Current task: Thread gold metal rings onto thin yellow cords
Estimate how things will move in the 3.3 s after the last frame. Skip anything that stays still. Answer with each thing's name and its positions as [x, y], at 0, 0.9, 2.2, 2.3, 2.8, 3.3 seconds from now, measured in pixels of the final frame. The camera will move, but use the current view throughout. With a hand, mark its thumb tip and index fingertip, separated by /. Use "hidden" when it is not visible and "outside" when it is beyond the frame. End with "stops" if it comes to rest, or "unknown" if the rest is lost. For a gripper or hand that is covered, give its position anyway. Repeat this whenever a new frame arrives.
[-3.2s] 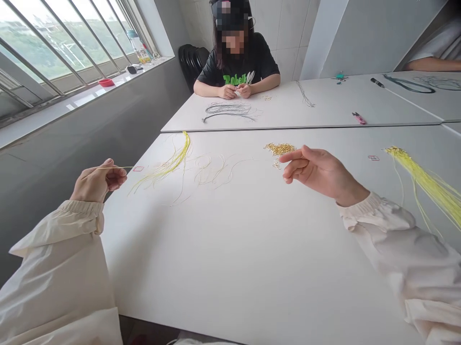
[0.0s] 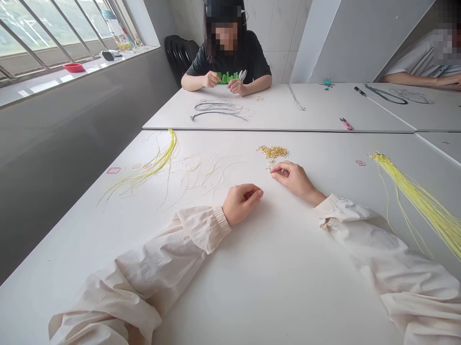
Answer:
thin yellow cord: [263, 193] [262, 192] [258, 186] stops
small gold metal ring: hidden [272, 179] [262, 185] [261, 186] [260, 186] [266, 177]
right hand: [273, 175]/[272, 175] [273, 179]/[274, 180] [268, 186]/[267, 190] [267, 186]/[267, 191] [263, 187]/[265, 191] [272, 176]/[272, 180]

